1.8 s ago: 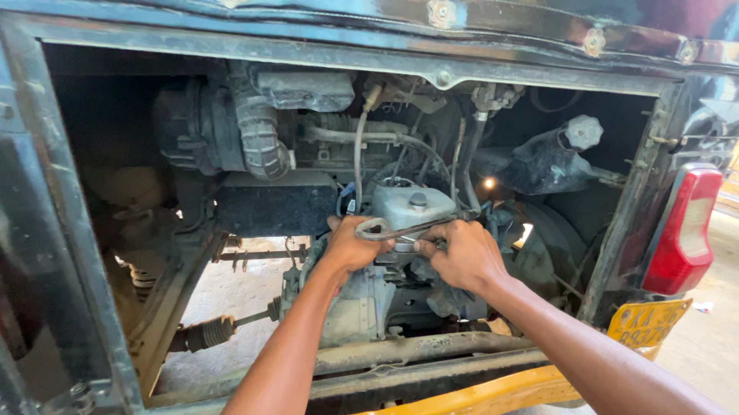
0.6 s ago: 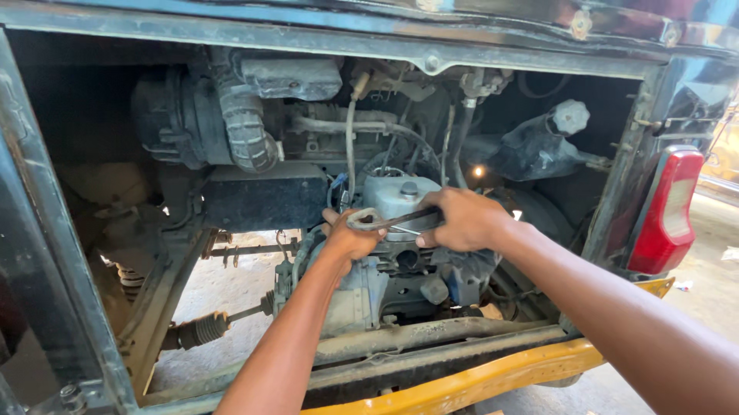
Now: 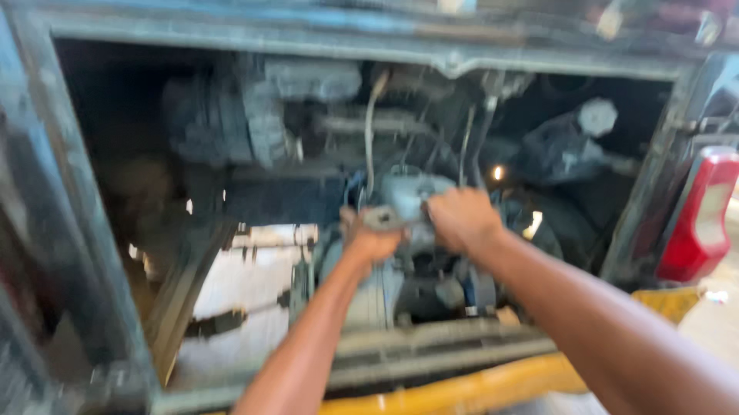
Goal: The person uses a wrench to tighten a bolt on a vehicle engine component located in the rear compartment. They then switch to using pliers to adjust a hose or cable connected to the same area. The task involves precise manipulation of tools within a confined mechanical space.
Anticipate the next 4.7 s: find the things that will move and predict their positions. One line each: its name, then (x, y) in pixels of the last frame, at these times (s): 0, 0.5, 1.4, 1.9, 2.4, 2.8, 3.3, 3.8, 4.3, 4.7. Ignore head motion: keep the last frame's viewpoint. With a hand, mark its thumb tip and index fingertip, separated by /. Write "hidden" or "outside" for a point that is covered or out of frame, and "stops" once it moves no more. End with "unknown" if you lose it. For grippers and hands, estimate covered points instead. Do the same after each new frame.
dark grey rag: (476, 282) (476, 282) (476, 282) (476, 282) (462, 311) (475, 289) (456, 313) stops
left hand: (420, 238)/(403, 226) (408, 231)/(401, 230) (411, 234)/(404, 229) (410, 230)/(401, 225) (410, 233)/(405, 227) (407, 236)/(400, 229) (408, 236)/(402, 229) (411, 232)/(404, 226) (408, 234)/(399, 225) (391, 235)/(386, 211)
right hand: (440, 232)/(436, 219) (446, 226)/(448, 204) (453, 236)/(460, 237) (440, 244)/(450, 235) (403, 238)/(416, 244) (446, 238)/(450, 243) (441, 240)/(450, 241) (449, 229)/(461, 231) (449, 236)/(460, 231) (449, 232)/(453, 225)

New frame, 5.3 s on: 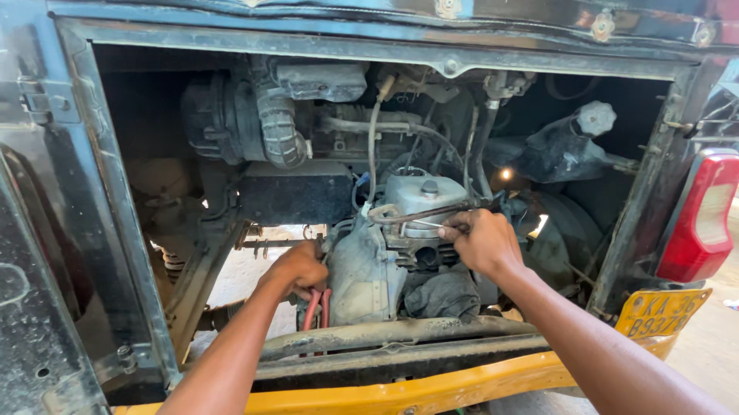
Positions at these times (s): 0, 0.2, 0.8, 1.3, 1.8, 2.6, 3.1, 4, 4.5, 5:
red-handled pliers: (318, 297) (315, 288) (309, 282) (311, 275) (318, 252) stops
left hand: (318, 282)/(321, 260) (324, 269)/(310, 243) (317, 262)/(305, 236) (308, 254)/(302, 237) (396, 231)/(388, 193) (409, 233)/(411, 221) (404, 233)/(409, 226) (404, 231)/(408, 220) (405, 235)/(406, 225) (407, 231)/(407, 227)
right hand: (440, 231)/(448, 224) (441, 231)/(448, 225) (438, 232)/(447, 227) (439, 233)/(449, 228) (431, 229)/(437, 222) (383, 241)/(399, 237) (403, 238)/(422, 247) (435, 227)/(444, 228) (417, 234)/(429, 237) (439, 236)/(452, 226)

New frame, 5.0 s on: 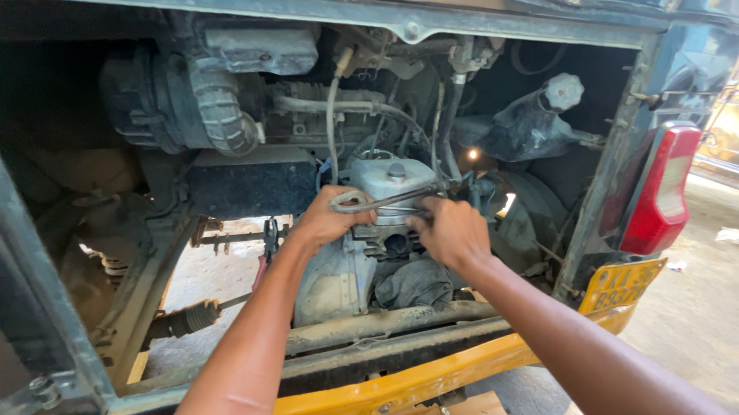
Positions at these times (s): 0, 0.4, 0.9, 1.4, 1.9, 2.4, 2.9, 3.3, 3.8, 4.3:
small silver L-shaped wrench: (398, 210) (402, 211) (397, 214) (391, 217) (386, 220) hidden hidden hidden (397, 210) (399, 207)
right hand: (411, 222)/(424, 211) (412, 219)/(420, 210) (362, 230)/(366, 218) (341, 226)/(357, 220) (390, 223)/(393, 224) (342, 226)/(360, 222) (341, 220)/(360, 227) (349, 220)/(371, 225) (417, 215)/(420, 206) (412, 217)/(419, 209)

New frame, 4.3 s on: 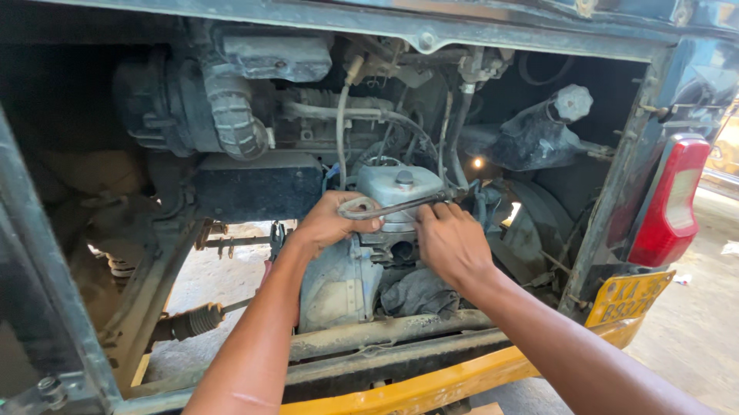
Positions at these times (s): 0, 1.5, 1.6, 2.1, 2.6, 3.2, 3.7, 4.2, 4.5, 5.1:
small silver L-shaped wrench: (404, 214) (376, 196) (377, 196) (375, 206) (372, 198) (377, 196) (375, 194) (375, 195) stops
left hand: (379, 228)/(380, 216) (367, 177)/(371, 195) (365, 179)/(367, 192) (368, 191)/(360, 185) (368, 195)/(365, 189) (373, 196)/(369, 195) (369, 188)/(368, 186) (371, 193)/(365, 180) stops
right hand: (418, 225)/(424, 217) (377, 195)/(379, 183) (373, 193)/(370, 182) (378, 190)/(372, 181) (382, 173)/(377, 168) (373, 183)/(362, 177) (377, 184)/(372, 177) (385, 177)/(375, 169) (366, 180)/(374, 173) (370, 179)/(375, 177)

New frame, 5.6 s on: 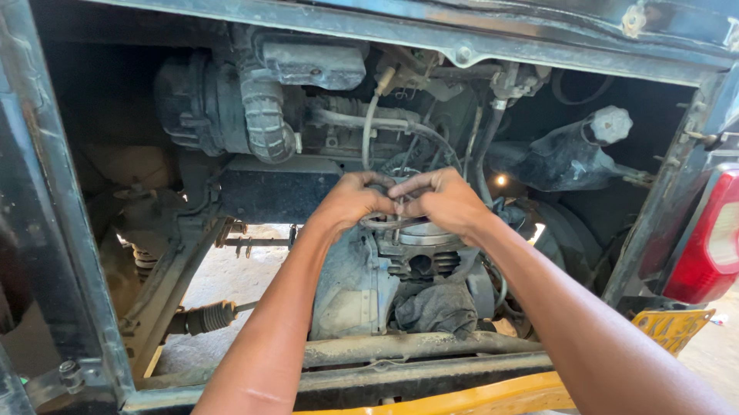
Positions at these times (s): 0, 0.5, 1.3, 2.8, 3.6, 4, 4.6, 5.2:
small silver L-shaped wrench: (400, 212) (404, 204) (400, 212) (398, 217) (400, 217) (399, 209) (392, 197) (393, 200)
right hand: (408, 211)/(397, 198) (412, 177)/(406, 177) (398, 190)/(392, 189) (403, 210)/(401, 199) (407, 207)/(394, 208) (405, 193)/(391, 188) (392, 201)/(386, 193) (395, 176)/(398, 178)

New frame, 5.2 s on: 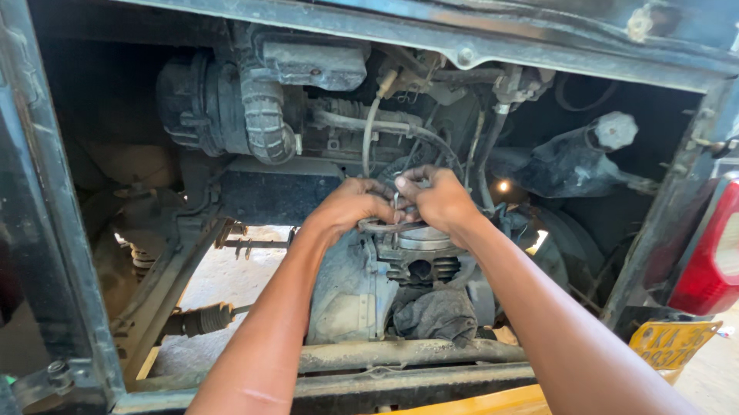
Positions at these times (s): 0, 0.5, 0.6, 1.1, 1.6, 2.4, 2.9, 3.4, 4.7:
small silver L-shaped wrench: (396, 205) (400, 219) (398, 221) (410, 200) (409, 202) (408, 204) (398, 201) (401, 172) hidden
left hand: (396, 218)/(395, 204) (398, 216)/(393, 209) (396, 215)/(394, 211) (378, 227)/(384, 219) (397, 245)/(386, 222) (401, 244)/(368, 220) (411, 242)/(376, 214) (305, 204)/(313, 199) (365, 215)/(363, 218)
right hand: (398, 181)/(401, 183) (404, 205)/(399, 204) (404, 208)/(397, 201) (405, 189)/(398, 187) (381, 194)/(384, 209) (407, 176)/(407, 191) (400, 183)/(407, 192) (416, 151)/(411, 161) (397, 192)/(405, 188)

